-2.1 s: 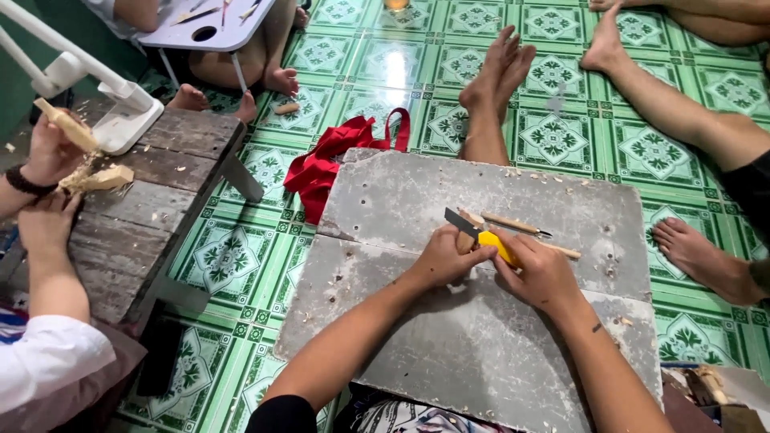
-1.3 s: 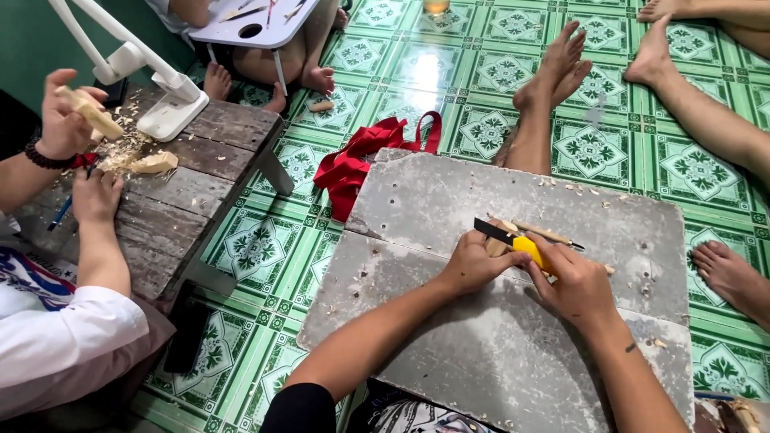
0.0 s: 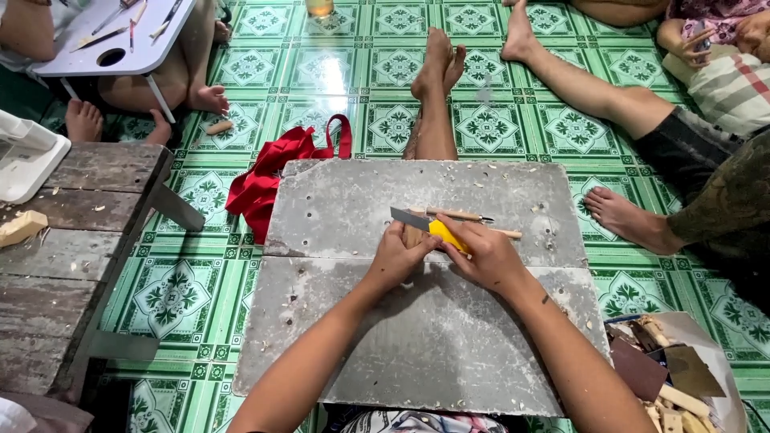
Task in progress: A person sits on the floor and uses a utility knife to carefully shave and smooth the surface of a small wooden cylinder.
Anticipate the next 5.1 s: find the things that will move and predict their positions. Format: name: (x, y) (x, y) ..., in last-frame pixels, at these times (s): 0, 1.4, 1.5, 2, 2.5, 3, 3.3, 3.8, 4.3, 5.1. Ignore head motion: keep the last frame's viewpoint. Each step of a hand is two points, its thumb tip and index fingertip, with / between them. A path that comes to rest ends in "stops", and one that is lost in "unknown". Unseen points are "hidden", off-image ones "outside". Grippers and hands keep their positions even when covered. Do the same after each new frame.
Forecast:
black smartphone: hidden hidden hidden hidden outside outside outside outside outside (676, 346)
left hand: (439, 243)/(424, 234) (443, 236)/(422, 234) (441, 239)/(425, 237) (437, 236)/(424, 240) (429, 231)/(418, 231) (434, 226)/(424, 225) (434, 232)/(431, 228) (432, 235)/(431, 230) (434, 235)/(432, 232) (434, 227)/(427, 229)
right hand: (446, 245)/(437, 214) (444, 243)/(437, 215) (444, 243)/(437, 216) (445, 245)/(437, 219) (440, 247)/(436, 217) (550, 256)/(546, 230) outside outside outside (674, 338)/(675, 340)

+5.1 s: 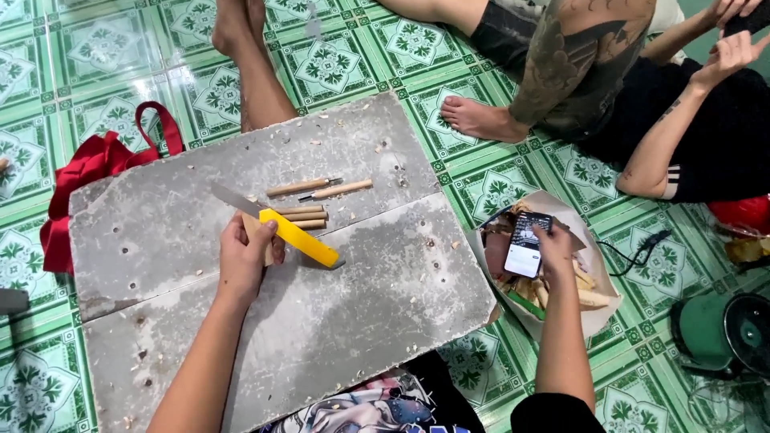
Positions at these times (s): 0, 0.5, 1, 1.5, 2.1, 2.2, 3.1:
yellow utility knife: (278, 225) (281, 221) (281, 220) (283, 221) (305, 251) (306, 257) (312, 274)
small wooden cylinder: (256, 233) (258, 233) (257, 233) (256, 233) (268, 238) (272, 242) (257, 274)
black smartphone: (527, 244) (510, 243) (503, 236) stops
left hand: (270, 217)/(269, 219) (272, 216)/(271, 219) (270, 218)/(268, 220) (268, 218)/(265, 220) (292, 245)/(274, 253) (296, 249)/(275, 254) (248, 239)/(234, 222)
right hand: (536, 227)/(538, 228) (505, 241)/(537, 210) (489, 245)/(514, 208) (490, 255)/(510, 208) (503, 239)/(518, 210) (501, 240)/(517, 211) (512, 247)/(519, 213)

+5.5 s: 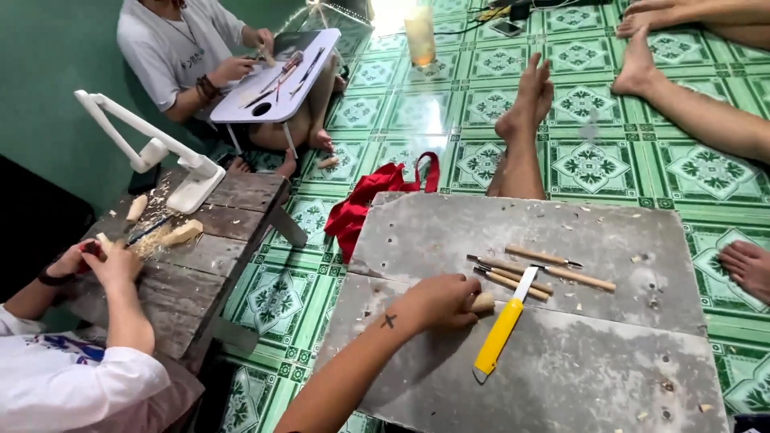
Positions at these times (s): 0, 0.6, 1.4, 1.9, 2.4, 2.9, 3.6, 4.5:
yellow utility knife: (507, 321) (451, 292) (431, 237) (443, 252) (445, 251) (451, 244) (445, 251) (444, 249)
small wooden cylinder: (480, 303) (403, 233) (420, 238) (419, 245) (421, 245) (411, 241) (422, 245) (421, 248)
left hand: (469, 317)/(467, 299) (410, 244)/(405, 223) (442, 252)/(428, 239) (448, 258)/(435, 238) (449, 259)/(437, 243) (450, 249)/(427, 246) (451, 260)/(435, 243) (467, 262)/(442, 241)
right hand: (704, 365)/(701, 323) (426, 320)/(445, 306) (450, 249)/(437, 221) (454, 266)/(446, 239) (460, 264)/(451, 241) (458, 264)/(454, 234) (455, 268)/(450, 241) (449, 272)/(447, 241)

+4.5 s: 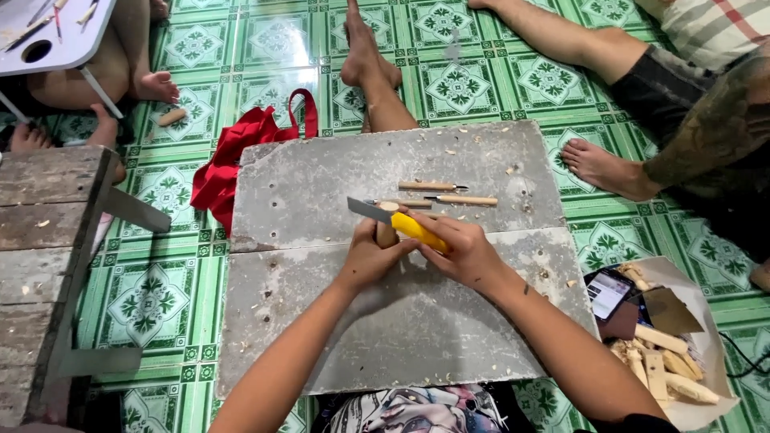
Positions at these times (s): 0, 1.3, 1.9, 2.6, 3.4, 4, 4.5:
yellow utility knife: (404, 224) (414, 231) (413, 232) (414, 231) (388, 228) (380, 219) (386, 224)
small wooden cylinder: (386, 226) (393, 228) (392, 227) (393, 226) (365, 222) (365, 219) (370, 211)
black smartphone: (606, 295) (602, 293) (604, 296) (605, 293) (585, 336) stops
left hand: (433, 235)/(408, 217) (414, 238)/(410, 229) (415, 237)/(408, 224) (416, 238)/(410, 225) (384, 235)/(384, 215) (389, 224)/(378, 211) (400, 238)/(387, 202)
right hand: (416, 247)/(410, 215) (626, 319)/(629, 292) (621, 318)/(623, 294) (623, 316)/(627, 290) (581, 234)/(584, 201) (392, 252)/(378, 199) (398, 249)/(382, 206)

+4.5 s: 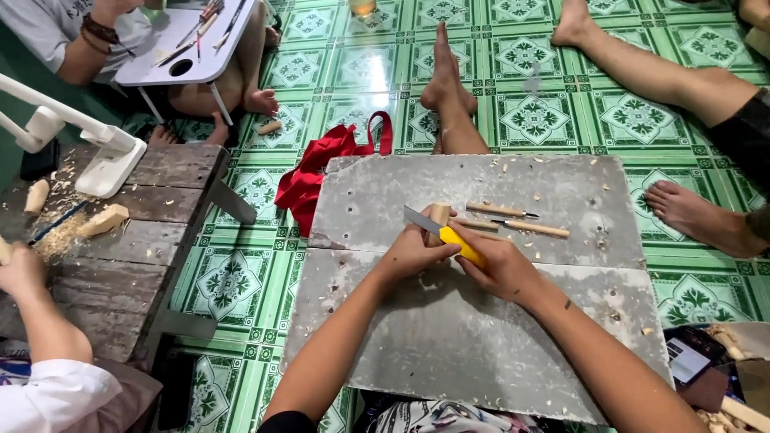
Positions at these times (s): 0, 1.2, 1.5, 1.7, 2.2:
left hand: (463, 251)/(453, 217) (460, 243)/(444, 223) (461, 243)/(445, 229) (462, 239)/(436, 237) (456, 240)/(440, 223)

